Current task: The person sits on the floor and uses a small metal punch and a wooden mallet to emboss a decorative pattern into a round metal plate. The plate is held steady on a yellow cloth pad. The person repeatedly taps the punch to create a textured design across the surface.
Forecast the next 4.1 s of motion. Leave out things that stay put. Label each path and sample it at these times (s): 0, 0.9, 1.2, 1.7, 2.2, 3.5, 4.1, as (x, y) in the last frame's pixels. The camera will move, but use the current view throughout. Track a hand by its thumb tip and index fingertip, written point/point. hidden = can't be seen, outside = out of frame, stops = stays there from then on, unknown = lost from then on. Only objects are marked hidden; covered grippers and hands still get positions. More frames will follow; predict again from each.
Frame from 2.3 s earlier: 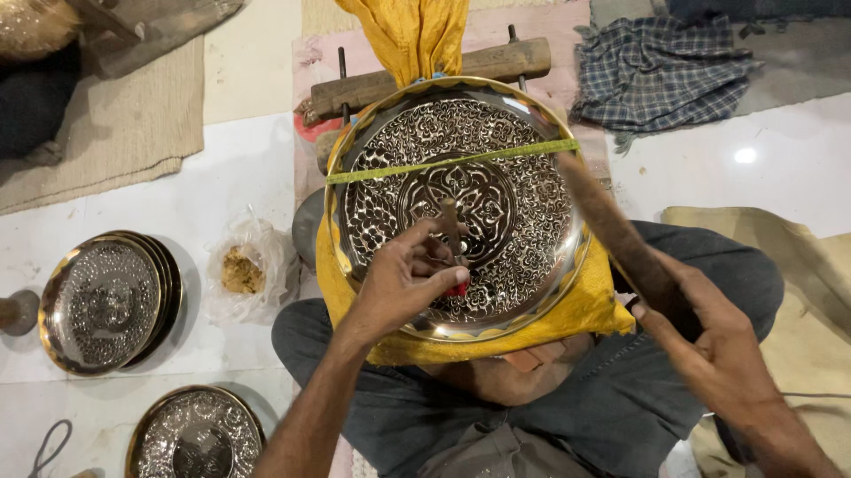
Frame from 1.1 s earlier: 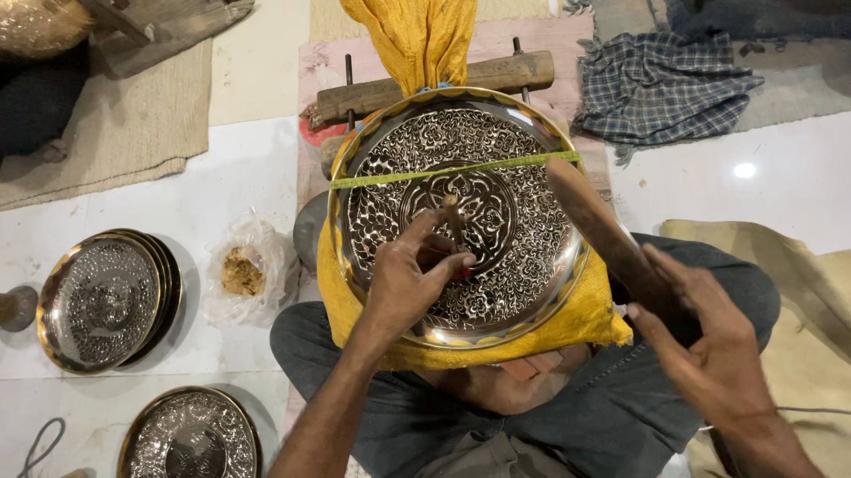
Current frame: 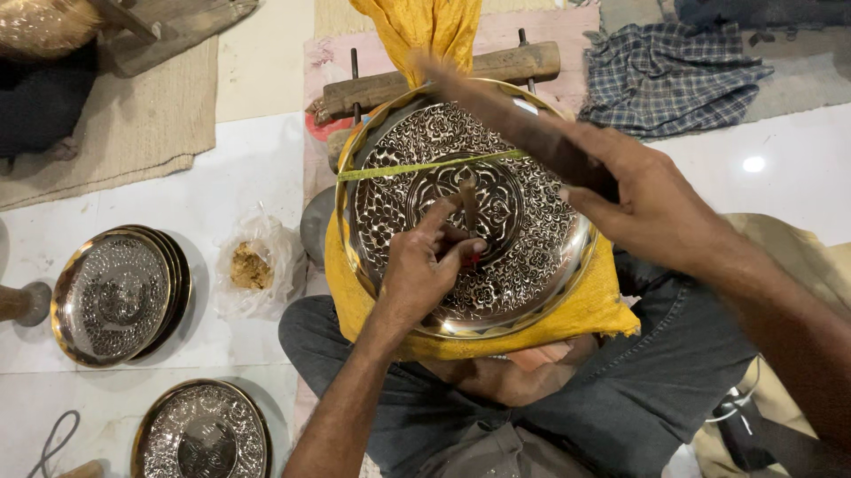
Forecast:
flat wooden mallet stick: (521, 127) (516, 166) (528, 142) (571, 137) (555, 148) (554, 179) (648, 227)
small metal punch with red tip: (471, 219) (478, 219) (480, 217) (483, 220) (484, 221) (482, 226) (493, 230)
left hand: (476, 245)/(470, 196) (480, 245)/(474, 197) (483, 247)/(477, 192) (485, 249)/(482, 194) (481, 251)/(488, 195) (481, 250)/(488, 199) (502, 262)/(506, 205)
right hand: (567, 199)/(550, 124) (594, 210)/(558, 150) (586, 205)/(568, 131) (585, 213)/(581, 133) (600, 216)/(595, 141) (616, 238)/(586, 174) (649, 302)/(663, 247)

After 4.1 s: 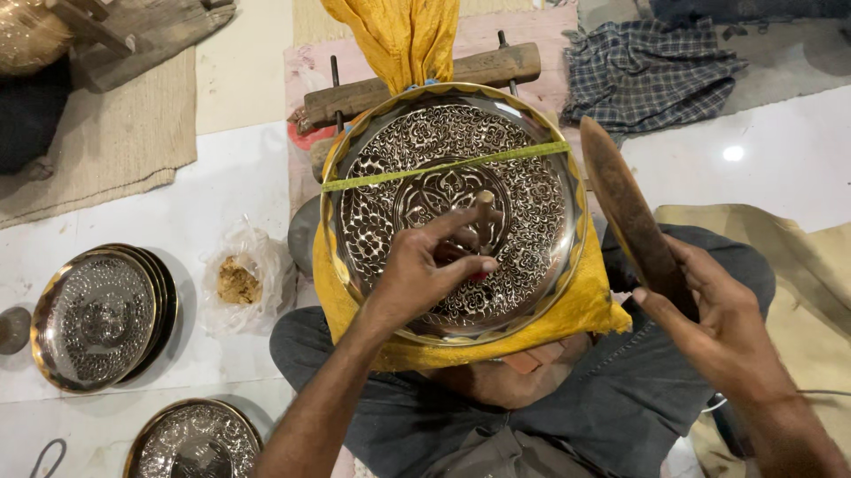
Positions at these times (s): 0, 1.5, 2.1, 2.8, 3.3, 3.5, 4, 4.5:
flat wooden mallet stick: (636, 223) (411, 187) (475, 175) (482, 172) (462, 168) (457, 162) (454, 172) (436, 157)
small metal punch with red tip: (483, 234) (448, 259) (457, 246) (443, 243) (451, 253) stops
left hand: (493, 265)/(494, 207) (475, 265)/(447, 241) (483, 260)/(462, 238) (469, 257)/(455, 236) (471, 265)/(441, 235) (474, 264)/(442, 237) (472, 265)/(435, 229) (471, 263)/(432, 225)
right hand: (640, 298)/(651, 242) (519, 191)/(450, 150) (572, 163)/(515, 134) (587, 184)/(535, 133) (568, 163)/(507, 119) (557, 158)/(501, 121) (570, 160)/(494, 130) (545, 179)/(483, 125)

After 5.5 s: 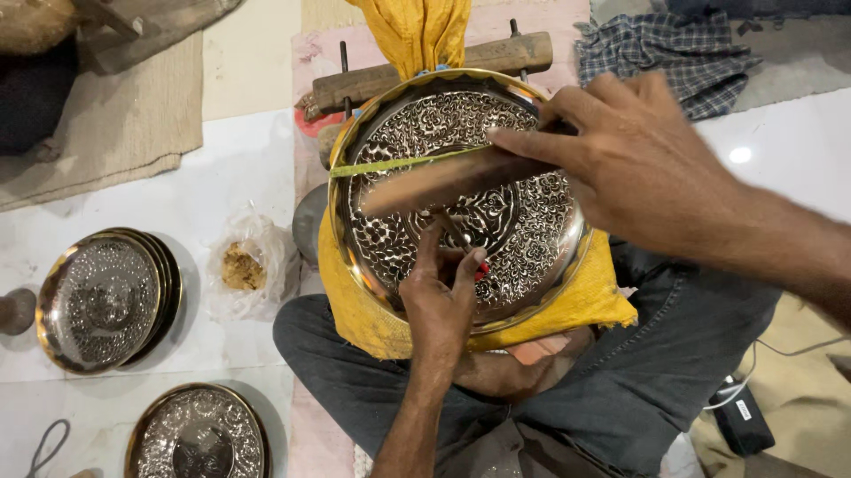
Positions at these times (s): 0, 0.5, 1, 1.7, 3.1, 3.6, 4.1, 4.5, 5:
flat wooden mallet stick: (468, 174) (444, 144) (608, 173) (654, 315) (685, 326) (685, 331) (674, 334) (653, 331) (676, 307)
small metal punch with red tip: (457, 239) (458, 238) (425, 211) (556, 269) (557, 269) (558, 270) (561, 269) (563, 261) (562, 255)
left hand: (477, 253)/(444, 213) (479, 254)/(444, 211) (460, 230)/(431, 183) (524, 281)/(561, 264) (527, 283)/(567, 267) (526, 284)/(569, 268) (533, 286)/(578, 266) (532, 273)/(576, 255) (532, 270)/(568, 248)
right hand: (568, 167)/(511, 135) (548, 174)/(498, 113) (633, 244)/(638, 186) (631, 361)/(667, 322) (647, 364)/(681, 314) (652, 367)/(698, 320) (661, 372)/(703, 328) (637, 378)/(672, 326) (648, 361)/(696, 305)

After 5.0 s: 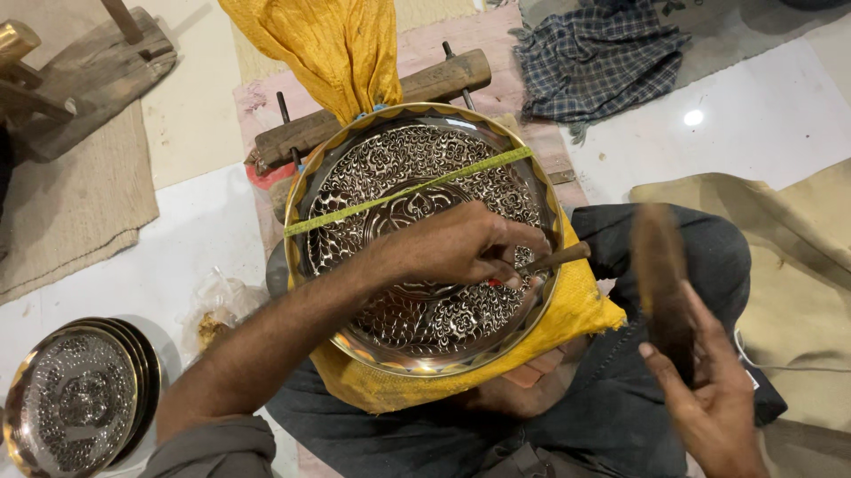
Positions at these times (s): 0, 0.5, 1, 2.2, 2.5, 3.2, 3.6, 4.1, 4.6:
flat wooden mallet stick: (665, 295) (689, 290) (659, 292) (694, 306) (644, 296) (613, 294) (587, 226) (641, 270) (583, 199)
small metal punch with red tip: (543, 264) (545, 266) (544, 266) (543, 265) (543, 264) (480, 238) (430, 247) (324, 243) (289, 222)
left hand: (516, 285)/(547, 257) (515, 288)/(550, 259) (515, 288)/(553, 257) (517, 288)/(555, 259) (520, 289)/(558, 253) (480, 268)/(488, 223) (451, 265)/(445, 240) (353, 254)/(336, 233) (323, 228)/(296, 212)
right hand: (649, 355)/(684, 290) (658, 344)/(701, 284) (659, 345)/(682, 287) (665, 346)/(709, 291) (665, 349)/(679, 295) (623, 345)/(633, 283) (630, 282)/(626, 215) (597, 314)/(609, 285) (556, 254)/(564, 229)

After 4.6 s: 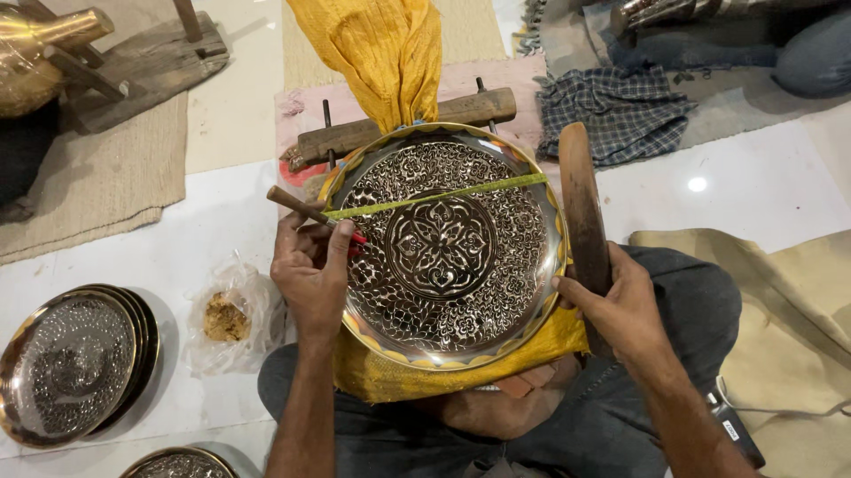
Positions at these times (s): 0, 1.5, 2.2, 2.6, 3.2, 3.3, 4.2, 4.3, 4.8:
flat wooden mallet stick: (586, 232) (599, 202) (592, 174) (621, 226) (638, 293) (643, 295) (644, 288) (637, 284) (653, 292)
small metal punch with red tip: (315, 215) (321, 266) (342, 333) (353, 294) (538, 248) (541, 248) (551, 254) (550, 253) (554, 259)
left hand: (346, 225)/(322, 207) (335, 259)/(341, 274) (360, 319)/(358, 332) (366, 300)/(366, 280) (528, 276)/(561, 220) (525, 277)/(558, 225) (527, 277)/(567, 238) (528, 278)/(568, 237) (527, 284)/(567, 252)
right hand: (555, 280)/(566, 259) (564, 250)/(577, 226) (557, 203)/(573, 190) (605, 249)/(606, 237) (635, 348)/(652, 297) (640, 351)/(656, 299) (639, 343)/(662, 288) (639, 344)/(661, 285) (637, 326)/(663, 266)

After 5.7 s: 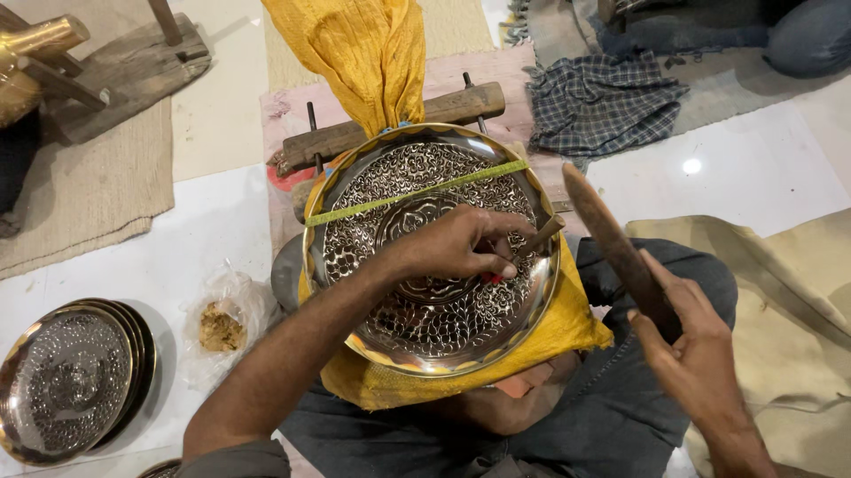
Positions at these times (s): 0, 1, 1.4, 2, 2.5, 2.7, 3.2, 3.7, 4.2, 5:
flat wooden mallet stick: (621, 255) (633, 272) (621, 284) (630, 268) (657, 272) (651, 272) (669, 269) (655, 277) (649, 286) (671, 265)
left hand: (514, 276)/(537, 235) (512, 268)/(534, 220) (509, 289)/(537, 246) (515, 286)/(546, 240) (514, 286)/(548, 243) (512, 287)/(548, 243) (515, 286)/(553, 242) stops
right hand: (637, 318)/(648, 256) (637, 333)/(652, 271) (632, 341)/(643, 279) (648, 326)/(651, 260) (657, 323)/(674, 262) (657, 326)/(671, 266) (654, 329)/(682, 264) (668, 328)/(683, 267) (651, 341)/(667, 284) (660, 323)/(686, 264)

